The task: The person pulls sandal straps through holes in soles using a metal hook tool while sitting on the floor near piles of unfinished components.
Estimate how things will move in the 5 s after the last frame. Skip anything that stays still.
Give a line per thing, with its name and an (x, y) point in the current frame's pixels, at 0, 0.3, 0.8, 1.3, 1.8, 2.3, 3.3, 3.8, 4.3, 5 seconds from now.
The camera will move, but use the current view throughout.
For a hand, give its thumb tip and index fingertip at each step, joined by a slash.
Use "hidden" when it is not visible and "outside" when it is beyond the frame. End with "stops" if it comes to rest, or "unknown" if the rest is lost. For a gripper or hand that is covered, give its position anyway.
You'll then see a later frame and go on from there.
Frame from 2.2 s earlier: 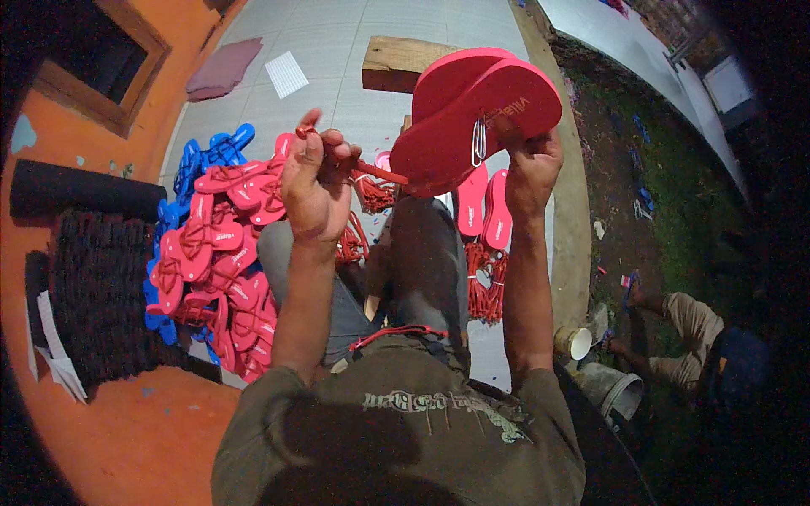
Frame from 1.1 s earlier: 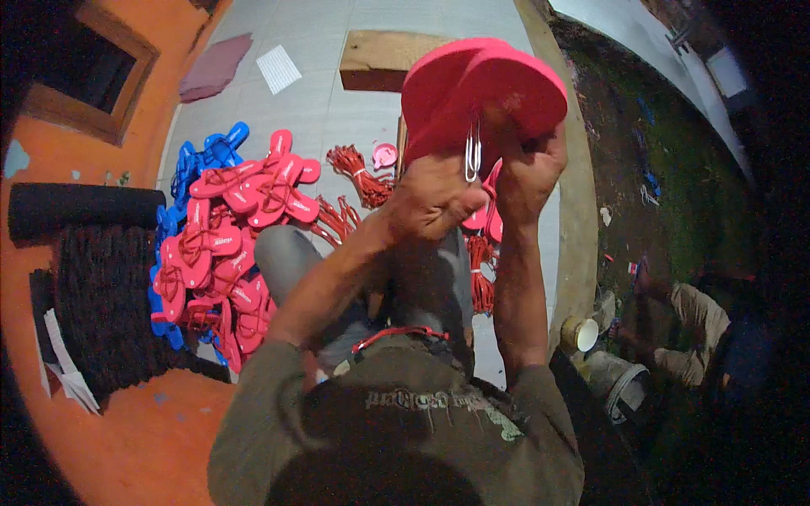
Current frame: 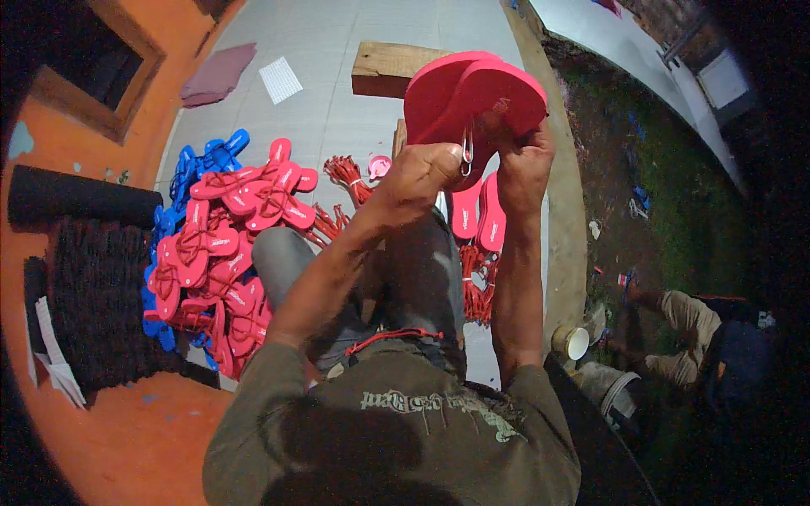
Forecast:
pink sandal sole: (491, 116) (488, 138) (468, 294) (455, 262) (445, 253) (405, 256) (385, 281) (285, 226) (343, 237) (363, 281)
red sandal strap: hidden hidden hidden hidden (435, 269) (397, 267) (387, 289) (293, 228) (344, 241) hidden
red sandal strap: (395, 333) (395, 333) (395, 333) (395, 333) (395, 333) (395, 333) hidden hidden (451, 257) (392, 240)
left hand: (456, 147)/(457, 177) (478, 114)/(466, 98) (460, 226)/(462, 187) (426, 273)/(419, 256) (410, 268)/(394, 255) (338, 248)/(343, 237) (379, 247)/(373, 237) (245, 221)/(232, 219) (309, 234)/(295, 228) (389, 269)/(401, 263)
right hand: (487, 118)/(500, 96) (483, 143)/(496, 110) (490, 172)/(520, 130) (446, 262)/(455, 239) (459, 237)/(468, 219) (458, 258)/(460, 238) (403, 262)/(399, 280) (393, 302)/(396, 297) (443, 266)/(435, 256) (410, 259)/(404, 247)

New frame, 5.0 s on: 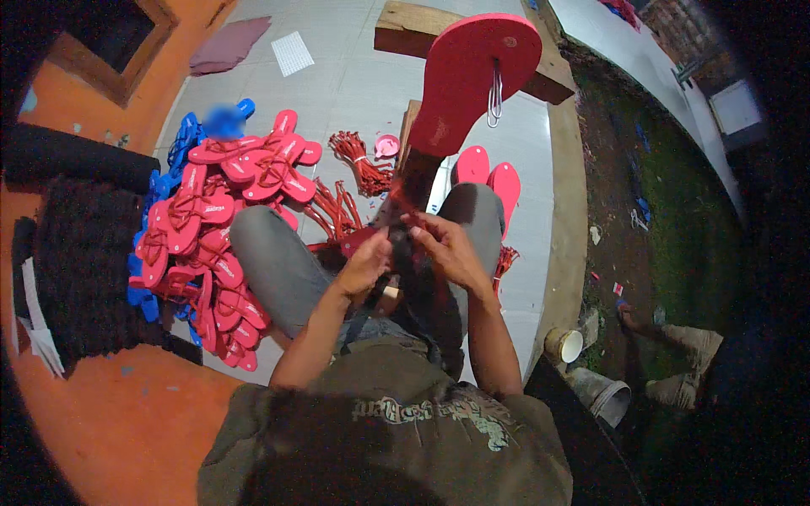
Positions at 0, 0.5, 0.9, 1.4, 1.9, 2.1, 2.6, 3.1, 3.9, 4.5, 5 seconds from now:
pink sandal sole: (471, 78) (471, 78) (471, 78) (471, 78) (471, 78) (471, 78) (471, 78) (474, 74) (476, 100) (426, 227) (444, 193)
red sandal strap: (399, 209) (369, 240) (391, 222) (413, 210) (380, 236) (385, 236) (448, 177) (492, 119) (477, 111) (428, 242) (436, 269)
left hand: (393, 239)/(405, 236) (284, 285)/(276, 283) (351, 222)/(345, 230) (406, 221)/(406, 189) (401, 181)/(423, 181) (414, 189)/(425, 183) (434, 193)/(441, 171) (480, 130)/(476, 121) (507, 54)/(492, 55) (431, 264)/(371, 215) (377, 235)/(407, 220)
right hand: (416, 230)/(411, 219) (405, 244)/(396, 232) (436, 236)/(435, 216) (438, 229)/(435, 215) (441, 191)/(440, 187) (441, 188)/(440, 185) (471, 170)/(475, 177) (509, 34)/(510, 40) (527, 63)/(506, 65) (444, 239)/(458, 212) (515, 224)/(510, 203)

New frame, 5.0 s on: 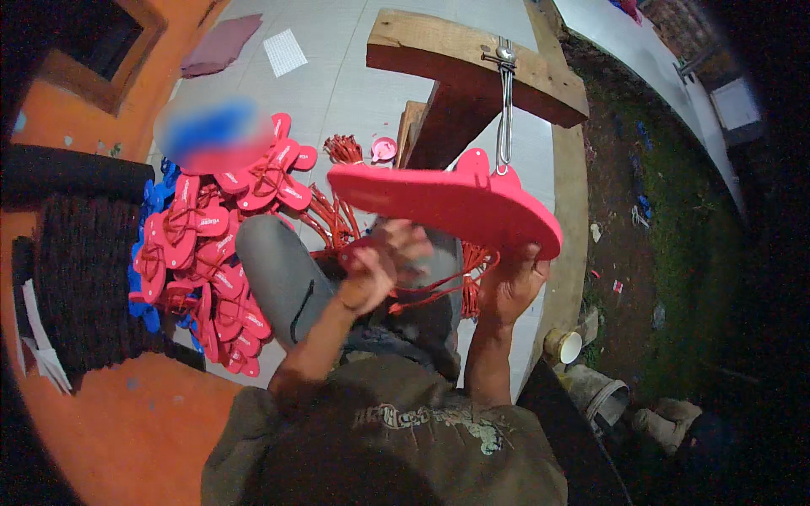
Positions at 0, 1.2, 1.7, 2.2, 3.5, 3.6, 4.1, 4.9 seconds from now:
pink sandal sole: (449, 205) (477, 209) (502, 74) (489, 109) (489, 109) (489, 109) (485, 116) (495, 144)
red sandal strap: (437, 288) hidden (444, 217) (418, 203) (458, 181) (458, 181) (483, 198) hidden
left hand: (377, 248)/(409, 231) (475, 220)/(491, 192) (505, 76)/(451, 0) (417, 201)/(420, 201) (375, 109)/(370, 108) (387, 97)/(386, 96) (556, 56)/(523, 45) (523, 90)/(517, 93)
right hand: (521, 246)/(517, 221) (507, 232)/(512, 198) (532, 95)/(539, 107) (420, 228)/(421, 222) (562, 199)/(561, 185) (561, 193)/(562, 180) (535, 186)/(514, 184) (566, 142)/(546, 132)

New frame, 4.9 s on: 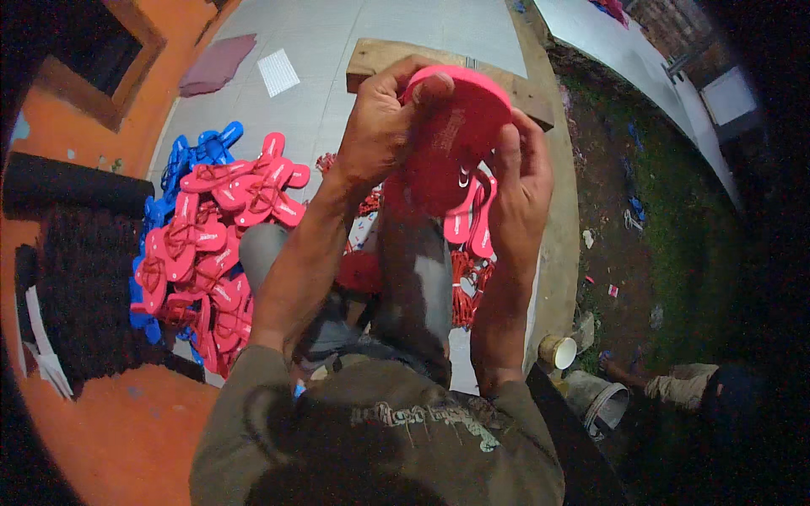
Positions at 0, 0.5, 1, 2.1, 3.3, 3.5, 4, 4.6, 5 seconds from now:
pink sandal sole: (445, 139) (435, 255) (477, 228) (500, 141) (483, 104) (476, 104) (496, 95) (494, 128) (518, 293)
red sandal strap: hidden hidden (526, 168) (444, 181) (388, 158) (378, 156) (462, 167) hidden hidden
left hand: (449, 81)/(456, 87) (417, 234)/(431, 196) (449, 220)/(444, 182) (442, 126)/(440, 115) (333, 145)/(350, 135) (311, 128)/(336, 122) (456, 162)/(444, 171) (450, 79)/(461, 84) (414, 138)/(406, 129)
right hand: (508, 125)/(493, 120) (438, 235)/(450, 203) (476, 220)/(491, 203) (489, 155)/(524, 106) (485, 88)/(509, 74) (492, 83)/(508, 63) (491, 87)/(504, 64) (504, 130)/(507, 109) (463, 163)/(486, 132)

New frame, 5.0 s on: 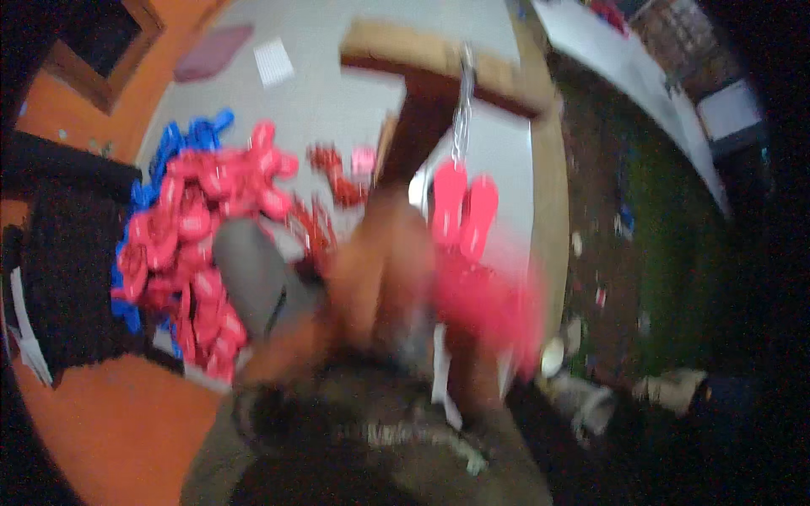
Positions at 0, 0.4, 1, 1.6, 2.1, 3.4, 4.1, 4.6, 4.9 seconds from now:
pink sandal sole: (330, 262) (330, 262) (330, 262) hidden hidden hidden (249, 233) (357, 267) (394, 310)
pink sandal sole: (487, 297) (416, 236) (367, 267) (374, 263) (343, 261) (331, 277) (387, 249) (395, 300) (383, 299)
red sandal strap: hidden hidden hidden hidden hidden hidden (224, 239) (359, 275) (387, 309)
red sandal strap: hidden hidden hidden (361, 262) (346, 266) (328, 265) (388, 251) (402, 303) (391, 303)
left hand: (381, 139)/(375, 130) (384, 235)/(379, 202) (369, 298)/(362, 290) (328, 265)/(315, 259) (294, 254)/(298, 244) (316, 230)/(317, 219) (172, 224)/(185, 210) (343, 230)/(341, 222) (368, 284)/(366, 265)
right hand: (431, 166)/(456, 134) (412, 247)/(426, 224) (381, 254)/(381, 249) (422, 245)/(416, 238) (409, 258)/(435, 239) (340, 231)/(334, 250) (400, 210)/(404, 206) (416, 299)/(421, 282) (410, 308)/(411, 276)

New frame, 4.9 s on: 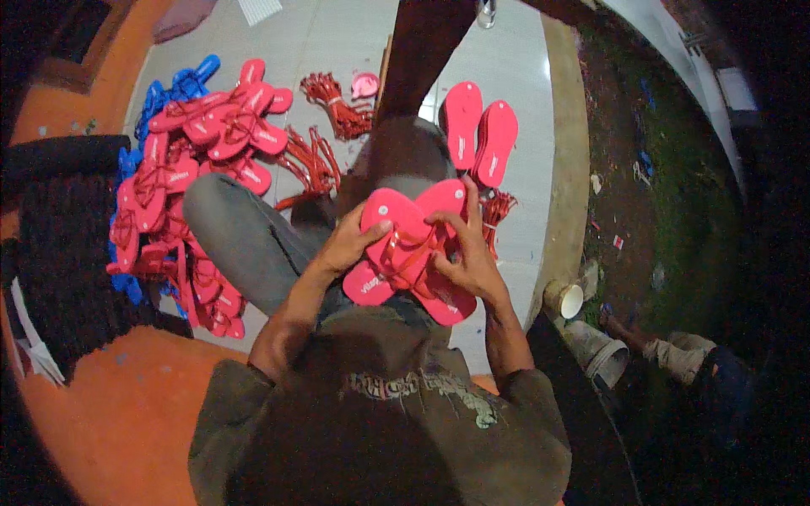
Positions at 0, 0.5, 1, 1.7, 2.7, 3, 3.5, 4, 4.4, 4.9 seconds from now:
pink sandal sole: (415, 256) (101, 205) (110, 197) stops
pink sandal sole: (402, 243) (121, 210) (124, 173) stops
red sandal strap: (408, 253) (101, 224) hidden hidden hidden hidden hidden hidden hidden hidden
red sandal strap: (411, 247) (114, 223) hidden hidden hidden hidden hidden hidden hidden hidden
pink sandal sole: (463, 124) (461, 111) (496, 133) (441, 162) outside outside stops
pink sandal sole: (495, 143) (495, 143) (495, 143) (495, 143) (495, 143) (495, 143) (507, 140) (423, 100) hidden outside
left hand: (385, 224)/(383, 202) (103, 239)/(113, 226) (192, 218)/(195, 214) (417, 180)/(416, 152) outside (359, 63)/(294, 40) (417, 192)/(395, 168) (437, 181)/(422, 147) (424, 129)/(442, 102) (446, 27)/outside
right hand: (434, 254)/(436, 215) (447, 143)/(470, 130) (500, 147)/(491, 141) (462, 186)/(465, 149) (511, 4)/outside (521, 101)/(552, 109) (481, 180)/(517, 174) (461, 183)/(482, 144) (499, 164)/(513, 118) (511, 49)/(573, 19)

